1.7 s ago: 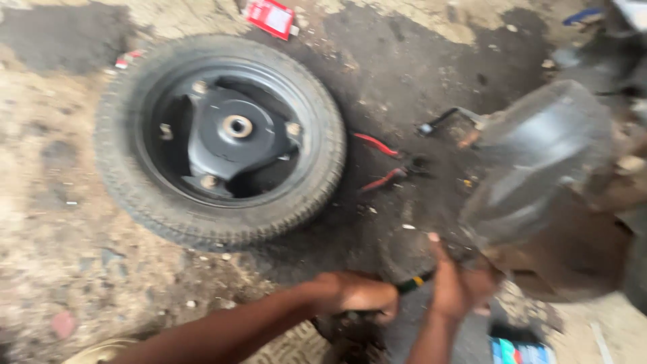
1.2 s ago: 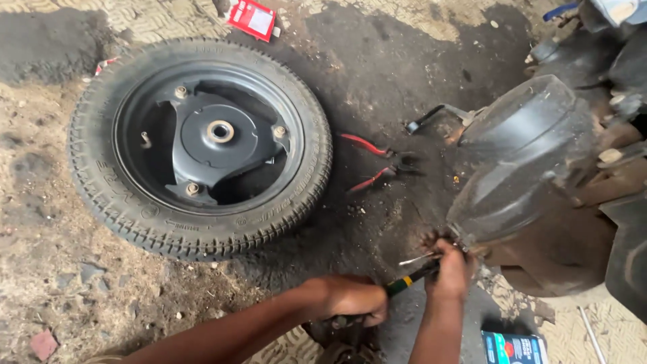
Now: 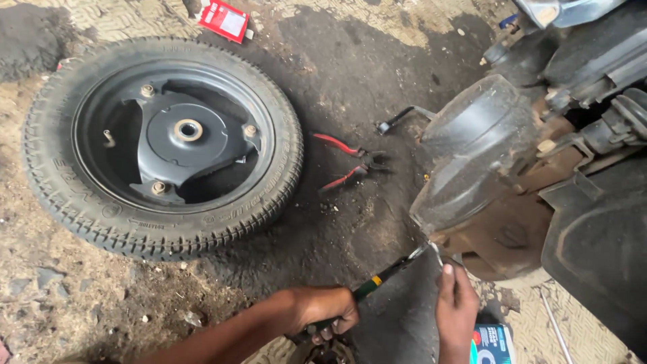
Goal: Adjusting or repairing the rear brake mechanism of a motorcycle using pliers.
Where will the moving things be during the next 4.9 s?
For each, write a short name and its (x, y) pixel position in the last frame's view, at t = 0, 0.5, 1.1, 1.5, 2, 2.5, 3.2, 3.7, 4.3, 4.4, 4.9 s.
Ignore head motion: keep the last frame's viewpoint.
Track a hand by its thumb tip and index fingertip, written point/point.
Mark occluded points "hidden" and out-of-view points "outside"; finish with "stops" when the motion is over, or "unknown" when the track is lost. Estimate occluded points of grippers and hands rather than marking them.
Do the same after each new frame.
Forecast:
small silver spanner: (441, 263) (447, 266) (438, 273) (456, 282) (454, 278) (458, 276) (446, 267) (438, 266) (402, 228) (402, 232) (404, 239)
left hand: (344, 329)/(336, 322) (344, 332)/(337, 323) (345, 331)/(338, 325) (346, 331)/(339, 327) (338, 332)/(334, 322) (340, 332)/(332, 324) (346, 329)/(335, 327) (339, 322)/(329, 319) (263, 310)/(256, 308) (257, 309)/(250, 307) (335, 319)/(326, 314)
right hand: (449, 270)/(443, 274) (449, 269)/(446, 271) (446, 277)/(433, 274) (463, 282)/(443, 275) (460, 276)/(437, 271) (466, 276)/(444, 271) (471, 270)/(442, 262) (444, 269)/(427, 252) (414, 230)/(413, 214) (422, 236)/(417, 227) (453, 262)/(423, 240)

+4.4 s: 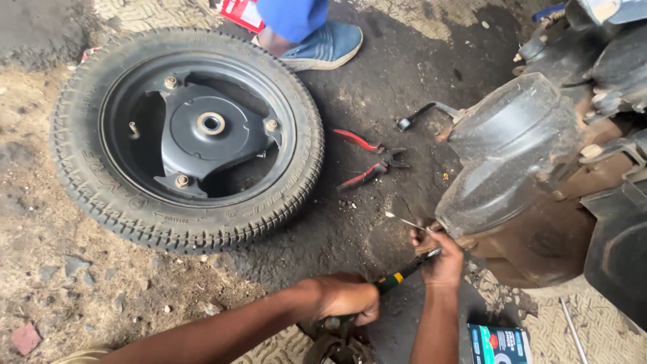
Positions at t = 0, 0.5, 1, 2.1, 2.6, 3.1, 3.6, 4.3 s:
green-and-yellow-handled pliers: (391, 281) (387, 285) (386, 282) (405, 287) (412, 294) (408, 297) (393, 289) (393, 292)
small silver spanner: (414, 225) (417, 233) (431, 247) hidden hidden outside (467, 263) (455, 255)
left hand: (268, 298)/(261, 296) (348, 311)/(339, 306) (354, 320)/(347, 316) (396, 343)/(400, 271) (405, 350)/(411, 277) (396, 349)/(403, 278) (370, 326)/(376, 321) (369, 335)/(385, 316)
right hand: (435, 229)/(430, 220) (467, 257)/(436, 234) (432, 251)/(426, 241) unknown

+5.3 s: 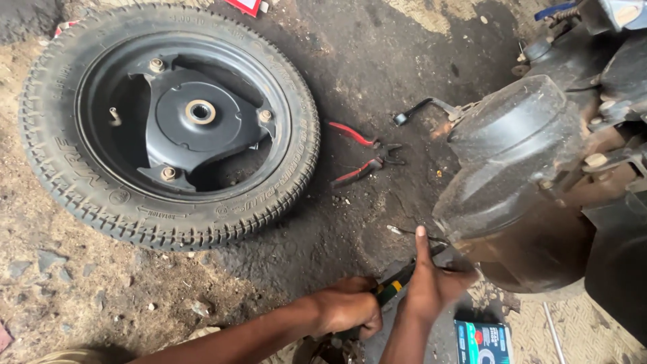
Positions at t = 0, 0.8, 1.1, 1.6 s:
green-and-yellow-handled pliers: (390, 290) (389, 287) (393, 287) (395, 276)
small silver spanner: (414, 235) (392, 247) (382, 253) (378, 250)
left hand: (368, 332)/(374, 317) (367, 328)/(373, 316) (371, 320)/(379, 317) (373, 312)/(372, 310)
right hand: (424, 230)/(463, 250) (431, 245)/(433, 238) (432, 251)/(408, 229) (378, 257)/(371, 251)

